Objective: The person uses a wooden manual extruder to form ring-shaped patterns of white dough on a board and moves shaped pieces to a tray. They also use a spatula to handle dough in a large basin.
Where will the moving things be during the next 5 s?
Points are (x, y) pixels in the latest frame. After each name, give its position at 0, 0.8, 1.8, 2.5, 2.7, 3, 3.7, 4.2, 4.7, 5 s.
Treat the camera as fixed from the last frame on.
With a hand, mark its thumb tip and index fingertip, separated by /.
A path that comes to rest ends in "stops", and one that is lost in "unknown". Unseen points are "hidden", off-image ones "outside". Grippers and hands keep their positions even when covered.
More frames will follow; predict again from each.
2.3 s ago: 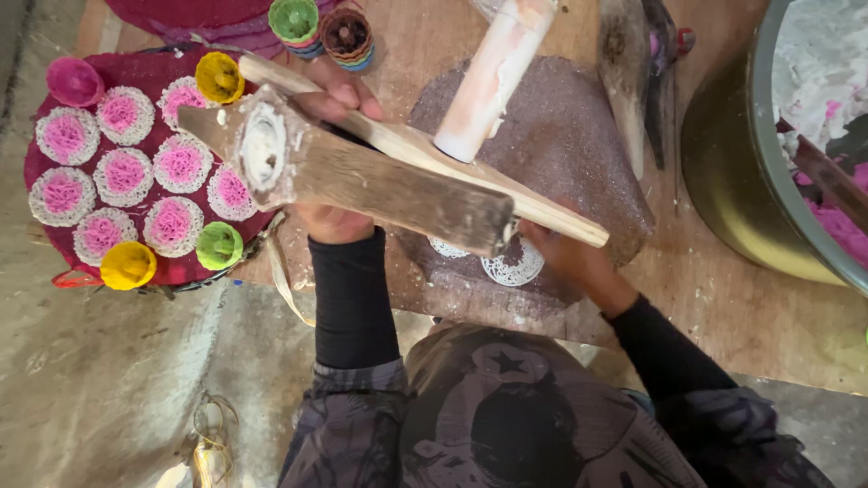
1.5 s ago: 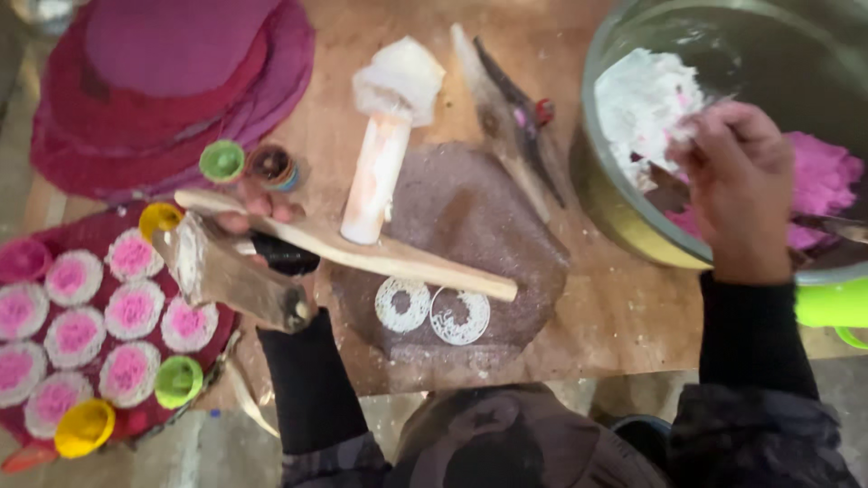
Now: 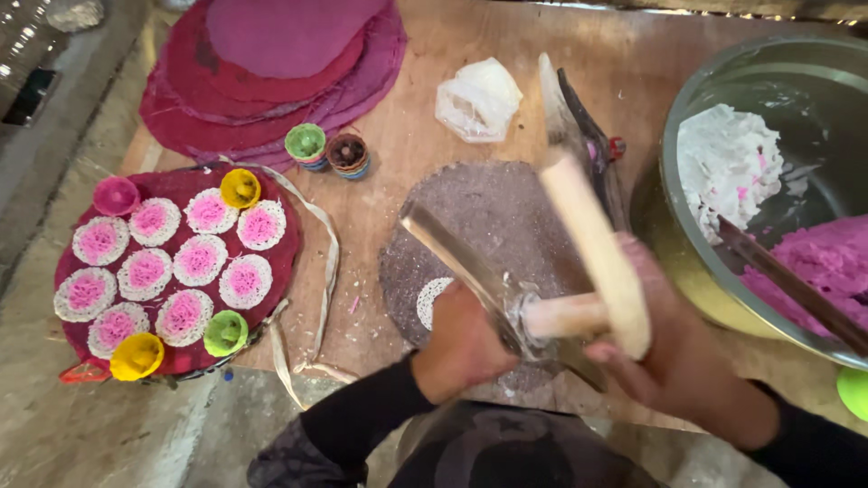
light wooden extruder plunger: (597, 278) (588, 285) (533, 311) (608, 299) (563, 267) (460, 235) (449, 225) (454, 220) (428, 214) (466, 253)
extruder barrel with dark wooden handles: (515, 314) (538, 314) (497, 325) (539, 306) (510, 285) (434, 283) (433, 273) (443, 271) (427, 265) (441, 294)
thin white ring mold: (492, 336) (492, 336) (492, 336) (492, 336) (492, 336) (493, 330) (492, 331) (503, 332) (552, 323) (489, 313)
left hand: (543, 340)/(527, 300) (369, 195)/(467, 165) (382, 228)/(410, 233) (528, 347)/(531, 250) (542, 317)/(525, 259) (488, 286)/(461, 244) (478, 279)/(455, 242) (483, 276)/(463, 242) (467, 272)/(441, 233) (479, 298)/(460, 254)
right hand: (594, 348)/(631, 248) (660, 322)/(639, 350) (583, 335)/(619, 378) (661, 341)/(632, 355) (613, 332)/(578, 327) (518, 346)/(524, 303) (508, 381)/(520, 299) (505, 376)/(519, 300) (543, 362)/(568, 298) (638, 301)/(610, 280)

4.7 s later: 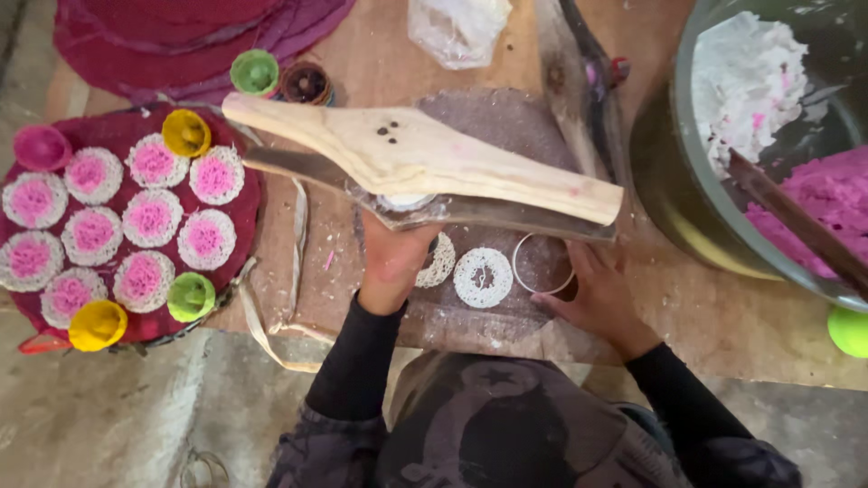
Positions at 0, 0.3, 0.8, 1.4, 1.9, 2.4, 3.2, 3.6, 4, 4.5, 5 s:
light wooden extruder plunger: (400, 146) (445, 190) (593, 197) (634, 186) (682, 190) (563, 203) (531, 234) (544, 225) (505, 231) (583, 206) (382, 193)
extruder barrel with dark wooden handles: (403, 206) (419, 239) (527, 205) (565, 190) (609, 183) (498, 229) (490, 254) (506, 246) (473, 252) (516, 218) (369, 242)
thin white ring mold: (542, 263) (473, 257) stops
round gray-brown cloth mat: (486, 217) (486, 217) (486, 217) (472, 207) (443, 183) (434, 195) stops
left hand: (448, 212)/(417, 169) (462, 241)/(439, 192) (367, 223)/(356, 216) (366, 225)/(344, 217) (309, 162)/(300, 148) (268, 71)/(387, 14) (368, 163)/(404, 192) (391, 168)/(415, 194) (348, 168)/(379, 195) (455, 217)/(495, 146) (423, 216)/(378, 184)
right hand: (532, 300)/(559, 232) (637, 235)/(607, 212) (570, 319)/(536, 276) (591, 299)/(547, 244) (620, 297)/(585, 254) (628, 284)/(588, 233) (581, 254)/(597, 281) (582, 249)/(635, 270) (544, 259)/(591, 284) (621, 249)/(636, 274) (484, 296)/(493, 214)

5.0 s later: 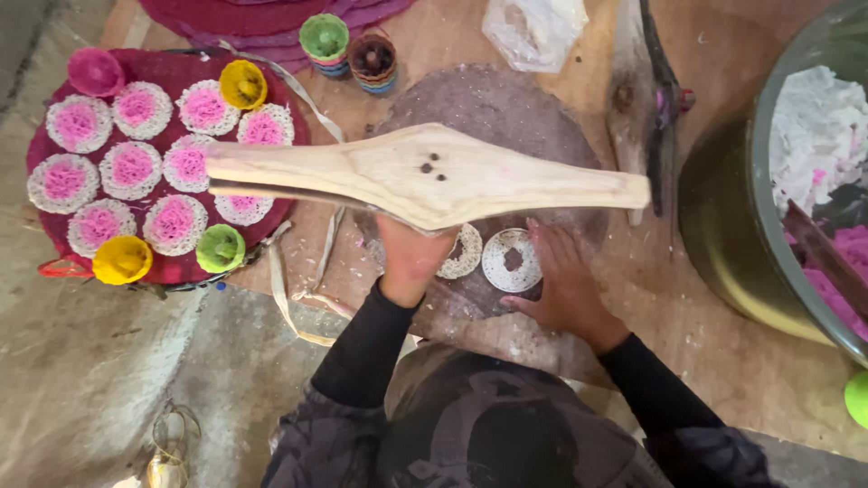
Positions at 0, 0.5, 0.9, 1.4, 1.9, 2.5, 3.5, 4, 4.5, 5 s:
light wooden extruder plunger: (430, 176) (370, 188) (558, 228) (680, 277) (661, 356) (659, 352) (665, 341) (662, 301) (531, 248) (591, 245)
extruder barrel with dark wooden handles: (407, 224) (369, 236) (513, 240) (600, 289) (677, 332) (677, 326) (669, 292) (655, 252) (607, 261) (531, 274)
thin white ring mold: (513, 260) (569, 233) (572, 236) stops
round gray-brown cloth mat: (481, 190) (481, 190) (481, 190) (485, 191) (473, 194) (477, 204) (478, 179) (471, 200) (487, 208) (475, 203)
left hand: (466, 208)/(428, 167) (420, 216)/(385, 182) (540, 257)/(523, 217) (366, 191)/(351, 171) (367, 168)/(343, 156) (362, 185)/(353, 171) (523, 300)/(525, 282) (465, 343)/(486, 327) (512, 279)/(466, 172) (514, 229)/(515, 215)
right hand: (505, 300)/(532, 220) (558, 269)/(598, 186) (566, 316)/(562, 283) (646, 313)/(679, 285) (672, 372)/(715, 359) (656, 372)/(708, 351) (645, 359)/(681, 336) (643, 344)/(668, 308) (564, 316)/(566, 257) (618, 61)/(627, 50)

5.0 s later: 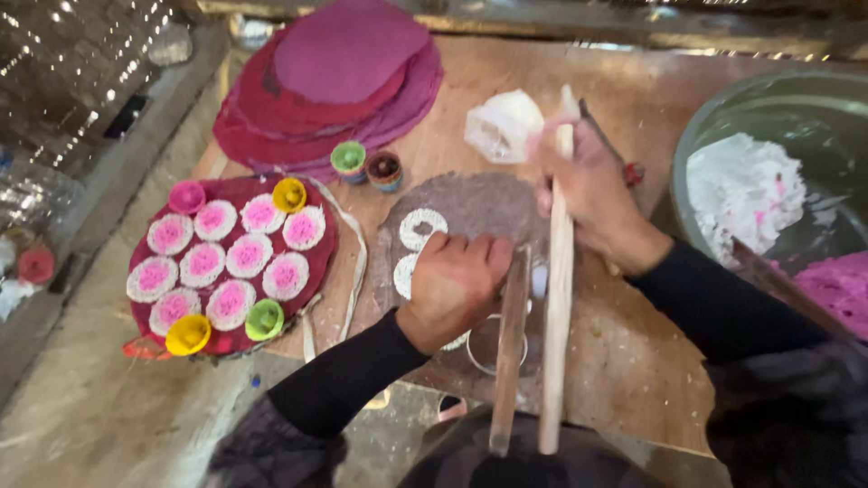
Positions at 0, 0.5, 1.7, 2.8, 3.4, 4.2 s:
light wooden extruder plunger: (559, 278) (614, 277) (580, 214) (509, 215) (526, 206) (539, 214)
extruder barrel with dark wooden handles: (513, 305) (505, 295) (507, 286) (528, 274) (533, 297) (548, 306)
long brown spatula: (787, 287) (787, 287) (787, 287) (787, 287) (836, 246) (850, 218)
left hand: (494, 270)/(493, 258) (480, 317)/(475, 302) (544, 272)/(528, 239) (539, 264)/(504, 223) (535, 264)/(497, 229) (557, 266)/(518, 241)
right hand: (546, 145)/(552, 138) (581, 252)/(604, 235) (680, 189)/(659, 199) (562, 293)/(553, 271) (841, 259)/outside (800, 212)/(795, 213)

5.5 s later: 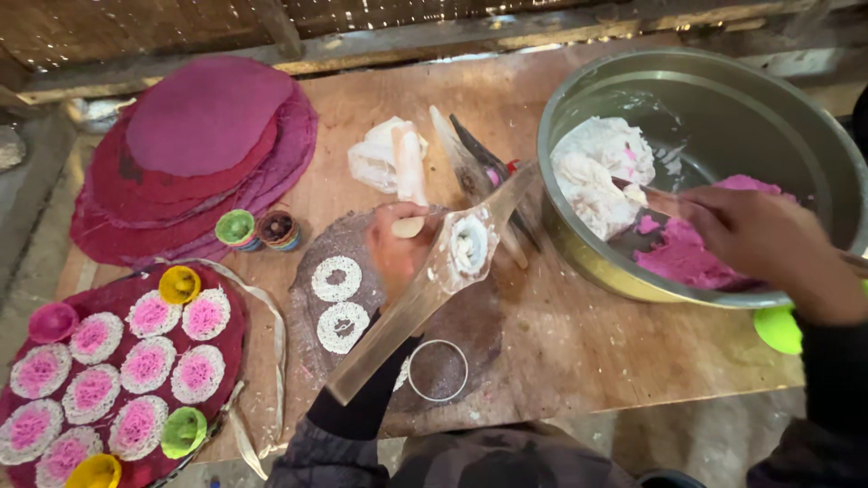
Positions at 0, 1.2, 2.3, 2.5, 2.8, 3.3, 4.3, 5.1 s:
light wooden extruder plunger: (408, 203) (371, 186) (464, 310) (481, 325) (551, 252) (513, 287) (510, 294) (468, 347)
extruder barrel with dark wooden handles: (465, 248) (439, 215) (314, 288) (347, 283) (394, 316) (426, 358) (439, 354) (443, 383)
long brown spatula: (692, 211) (577, 242) (655, 197) (655, 197) (655, 197) (655, 197) hidden hidden
left hand: (446, 219)/(421, 214) (437, 207)/(400, 192) (380, 270)/(384, 214) (380, 271)/(382, 226) (384, 306)/(402, 284) (453, 377)/(433, 335) (217, 350)/(293, 270) (293, 352)/(326, 347)
right hand: (686, 212)/(684, 198) (610, 252)/(603, 234) (530, 256)/(522, 249) (514, 291)/(478, 288) (551, 259)/(533, 218) (530, 363)/(515, 244) (564, 293)/(568, 323) (528, 339)/(555, 359)

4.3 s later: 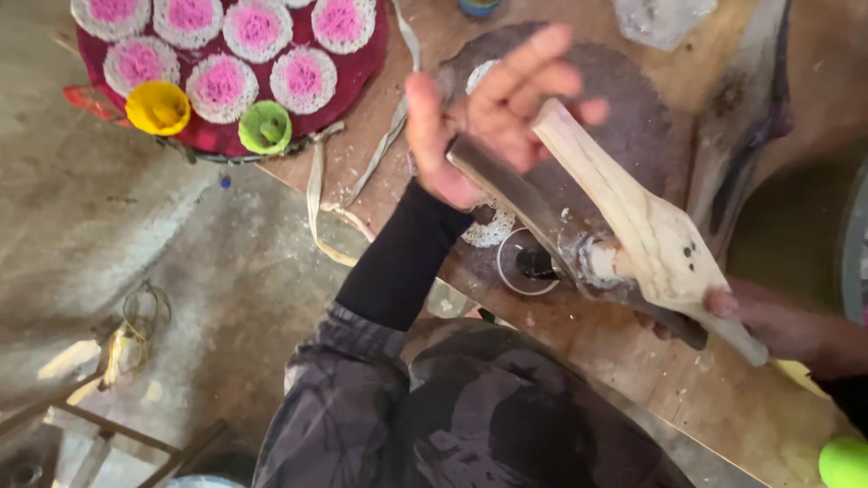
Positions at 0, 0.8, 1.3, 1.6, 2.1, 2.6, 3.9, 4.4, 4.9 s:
light wooden extruder plunger: (654, 247) (608, 273) (610, 265) (574, 264) (660, 254) (538, 145) (624, 196) (603, 198) (610, 186)
extruder barrel with dark wooden handles: (576, 258) (550, 281) (561, 265) (526, 271) (593, 240) (494, 194) (571, 203) (553, 209) (561, 188)
thin white ring mold: (529, 262) (529, 262) (529, 262) (529, 262) (529, 262) (538, 265) (550, 207) stops
left hand: (402, 71)/(554, 42) (443, 135)/(477, 158) (465, 125)/(484, 144) (424, 129)/(453, 146) (593, 255)/(622, 164) (557, 205)/(535, 144) (473, 21)/(521, 100) (469, 68)/(486, 113) (482, 61)/(489, 106)
right hand: (724, 296)/(679, 315) (655, 308)/(644, 335) (642, 299)/(654, 313) (613, 303)/(633, 334) (691, 302)/(666, 314) (523, 311)/(555, 235) (657, 235)/(645, 278) (639, 222)/(649, 285) (642, 214)/(678, 262)

